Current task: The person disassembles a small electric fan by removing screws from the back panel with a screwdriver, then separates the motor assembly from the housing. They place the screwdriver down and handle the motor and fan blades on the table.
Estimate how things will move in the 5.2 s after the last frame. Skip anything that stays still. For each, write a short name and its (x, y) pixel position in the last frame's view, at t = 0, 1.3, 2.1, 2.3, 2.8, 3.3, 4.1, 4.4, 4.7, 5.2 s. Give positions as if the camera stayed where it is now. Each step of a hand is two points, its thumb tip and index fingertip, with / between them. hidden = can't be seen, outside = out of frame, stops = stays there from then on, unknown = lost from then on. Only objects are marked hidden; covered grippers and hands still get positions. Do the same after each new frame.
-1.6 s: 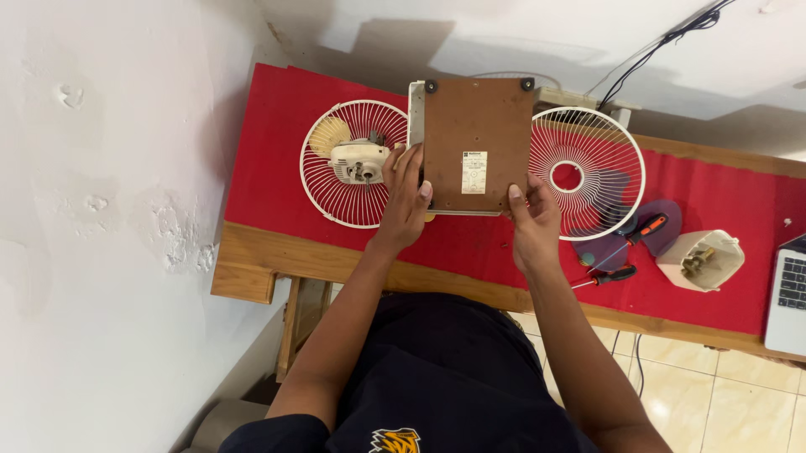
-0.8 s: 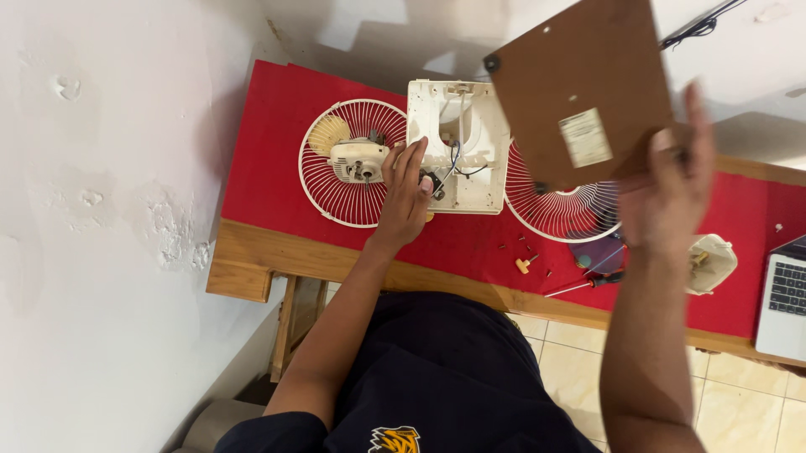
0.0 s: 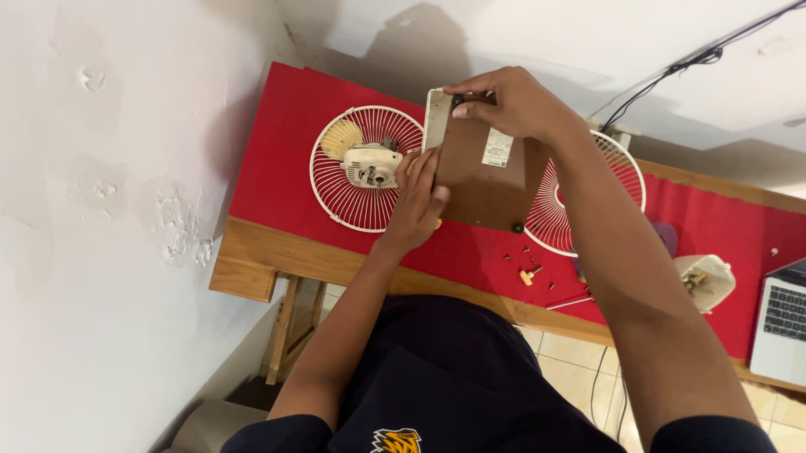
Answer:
brown base panel with label: (491, 164) (480, 159) (477, 160) (473, 161) (473, 167) (472, 164) (473, 171) (475, 176) (472, 180) (470, 182)
white plastic fan base housing: (466, 154) (468, 152) (473, 158) (473, 160) (473, 167) (472, 164) (473, 171) (475, 176) (472, 180) (470, 182)
left hand: (444, 188)/(438, 151) (452, 185)/(431, 144) (446, 180)/(425, 138) (446, 180)/(418, 139) (443, 182)/(420, 142) (443, 180)/(417, 141) (441, 157)/(428, 138) (433, 157)/(431, 146) (433, 159)/(433, 152) (419, 162)/(423, 148)
right hand: (457, 113)/(447, 91) (517, 166)/(525, 154) (513, 163)/(521, 153) (509, 166)/(519, 159) (518, 173)/(521, 176) (511, 171)/(524, 173) (506, 162)/(509, 155) (507, 157)/(503, 157) (497, 157)/(505, 153) (501, 155)/(504, 145)

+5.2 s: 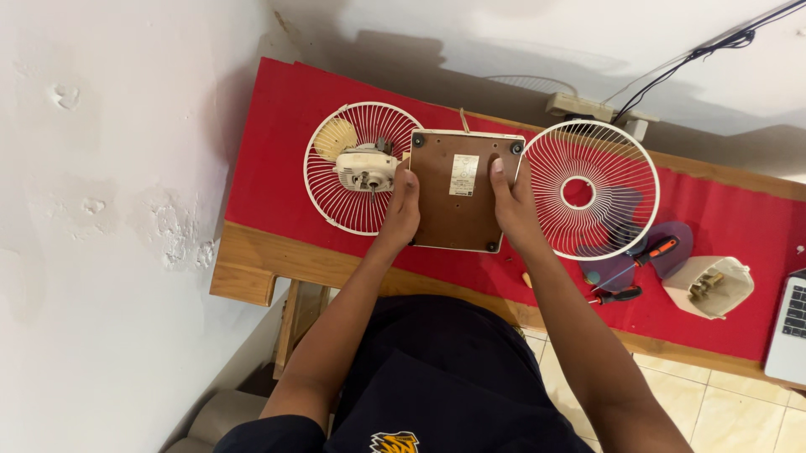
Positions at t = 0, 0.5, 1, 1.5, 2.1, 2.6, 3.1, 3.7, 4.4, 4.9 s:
brown base panel with label: (463, 190) (464, 182) (465, 177) (473, 170) (592, 131) (581, 145) (519, 169) (461, 173) stops
white plastic fan base housing: (463, 190) (464, 182) (465, 177) (465, 174) (455, 171) (450, 167) (436, 172) (460, 173) stops
left hand: (410, 172)/(416, 153) (422, 165)/(410, 136) (419, 172)/(412, 141) (384, 164)/(413, 129) (443, 173)/(409, 124) (452, 177)/(410, 136) (446, 177)/(410, 136) (419, 161)/(410, 131) (422, 163)/(399, 127) (423, 164)/(399, 127)
right hand: (496, 163)/(500, 149) (471, 199)/(517, 143) (499, 175)/(530, 130) (529, 166)/(528, 163) (636, 156)/(620, 143) (627, 168)/(615, 159) (569, 165)/(578, 147) (498, 166)/(515, 150) (495, 171)/(517, 155) (490, 173)/(513, 139)

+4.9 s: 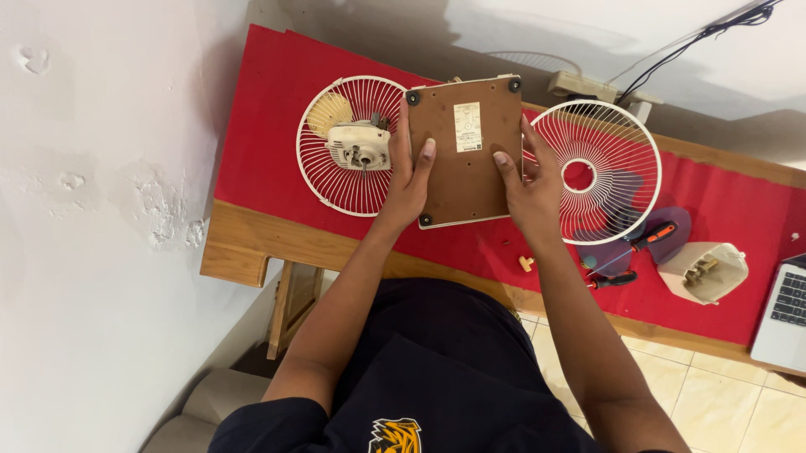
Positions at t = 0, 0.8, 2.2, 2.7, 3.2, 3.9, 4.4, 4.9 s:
brown base panel with label: (467, 151) (465, 155) (461, 177) (460, 180) (466, 168) (467, 164) (465, 159) (465, 134)
white plastic fan base housing: (467, 151) (465, 156) (461, 177) (460, 180) (466, 168) (467, 164) (465, 159) (465, 136)
left hand: (428, 141)/(403, 103) (418, 145)/(402, 108) (422, 153)/(408, 117) (425, 155)/(408, 122) (449, 163)/(424, 137) (453, 169)/(424, 144) (450, 162)/(421, 137) (431, 161)/(406, 128)
right hand: (497, 153)/(523, 117) (494, 150)/(521, 111) (484, 172)/(528, 124) (484, 168)/(525, 122) (491, 152)/(518, 125) (472, 166)/(499, 127) (485, 184)/(504, 142) (492, 184)/(512, 130)

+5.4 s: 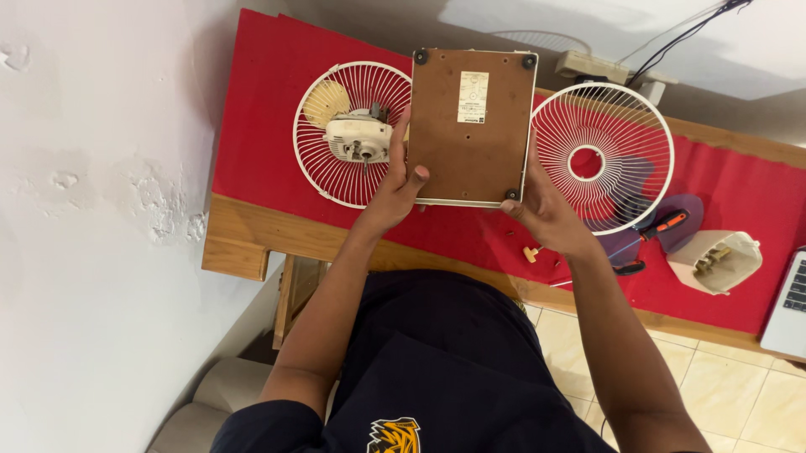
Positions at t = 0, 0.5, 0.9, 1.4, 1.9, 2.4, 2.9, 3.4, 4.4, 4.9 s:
brown base panel with label: (470, 127) (468, 129) (471, 131) (461, 120) (468, 123) (470, 126) (469, 128) (472, 132) (476, 145) (477, 163)
white plastic fan base housing: (470, 130) (468, 132) (468, 134) (461, 124) (467, 125) (467, 128) (467, 131) (470, 135) (475, 146) (476, 163)
left hand: (425, 169)/(405, 109) (449, 184)/(402, 120) (455, 223)/(406, 115) (460, 209)/(393, 113) (463, 211)/(400, 114) (459, 209)/(402, 115) (462, 214)/(402, 120) (463, 215)/(405, 121) (445, 173)/(409, 124) (451, 160)/(430, 145)
right hand: (496, 206)/(526, 129) (503, 191)/(524, 129) (492, 202)/(530, 135) (504, 193)/(525, 140) (521, 187)/(525, 167) (526, 197)/(529, 177) (525, 196)/(532, 180) (519, 202)/(532, 185) (503, 169)/(507, 144) (504, 160)/(499, 149)

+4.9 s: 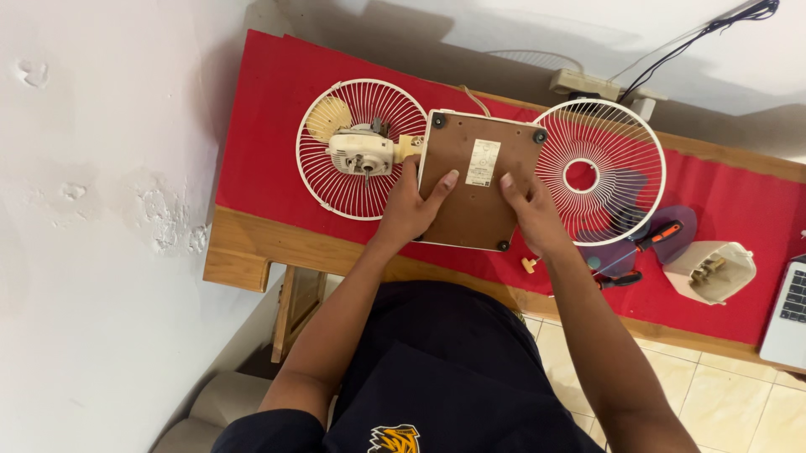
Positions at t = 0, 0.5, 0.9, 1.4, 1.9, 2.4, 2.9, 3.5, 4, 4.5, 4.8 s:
left hand: (453, 177)/(433, 162) (455, 177)/(436, 159) (454, 173)/(439, 158) (457, 176)/(438, 157) (461, 171)/(445, 156) (461, 162)/(445, 148) (463, 164)/(445, 154) (463, 165)/(443, 153) (465, 165)/(446, 155) (463, 164)/(445, 150) (457, 160)/(442, 152)
right hand: (505, 178)/(500, 167) (505, 166)/(498, 164) (504, 167)/(495, 165) (565, 247)/(570, 241) (517, 249)/(521, 245) (490, 249)/(499, 244) (479, 243)/(487, 236) (475, 241)/(490, 238) (477, 238)/(485, 238) (475, 247)/(487, 238) (620, 254)/(629, 251)

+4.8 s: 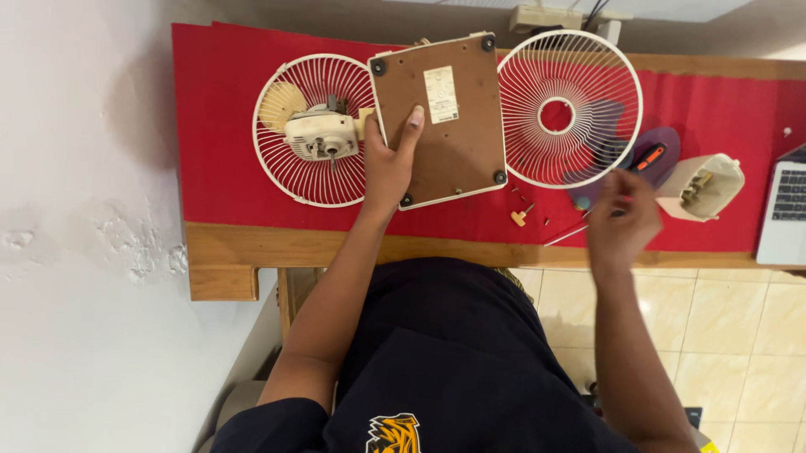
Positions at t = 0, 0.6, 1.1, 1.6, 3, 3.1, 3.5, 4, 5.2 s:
brown base panel with label: (442, 121) (440, 119) (438, 120) (438, 115) (426, 113) (431, 111) (433, 114) (432, 107) (435, 107)
white plastic fan base housing: (442, 122) (440, 120) (438, 121) (438, 117) (426, 116) (431, 114) stops
screwdriver with orange-striped black handle: (640, 165) (640, 165) (652, 154) (724, 170) (572, 202) (572, 202) (572, 202) (572, 202) hidden
screwdriver with black orange-tipped handle: (579, 229) (579, 229) (579, 229) (579, 229) (579, 229) (579, 229) (600, 231) (556, 246) (487, 222)
small metal screw: (458, 190) (459, 189) (456, 189) (454, 183) (449, 182) (449, 180) (452, 180) (453, 174) (455, 173)
left hand: (418, 116)/(404, 113) (417, 112)/(404, 106) (416, 110)/(402, 105) (412, 107)/(401, 100) (399, 108)/(390, 101) (405, 102)/(382, 95) (406, 105)/(396, 106) (403, 95)/(394, 95) (406, 95)/(394, 99)
right hand: (607, 184)/(616, 178) (620, 209)/(641, 209) (643, 151)/(688, 140) (787, 163)/(777, 152) (633, 189)/(650, 189) (621, 207)/(651, 201) (607, 214)/(645, 208) (588, 198)/(670, 182) (522, 192)/(582, 173)

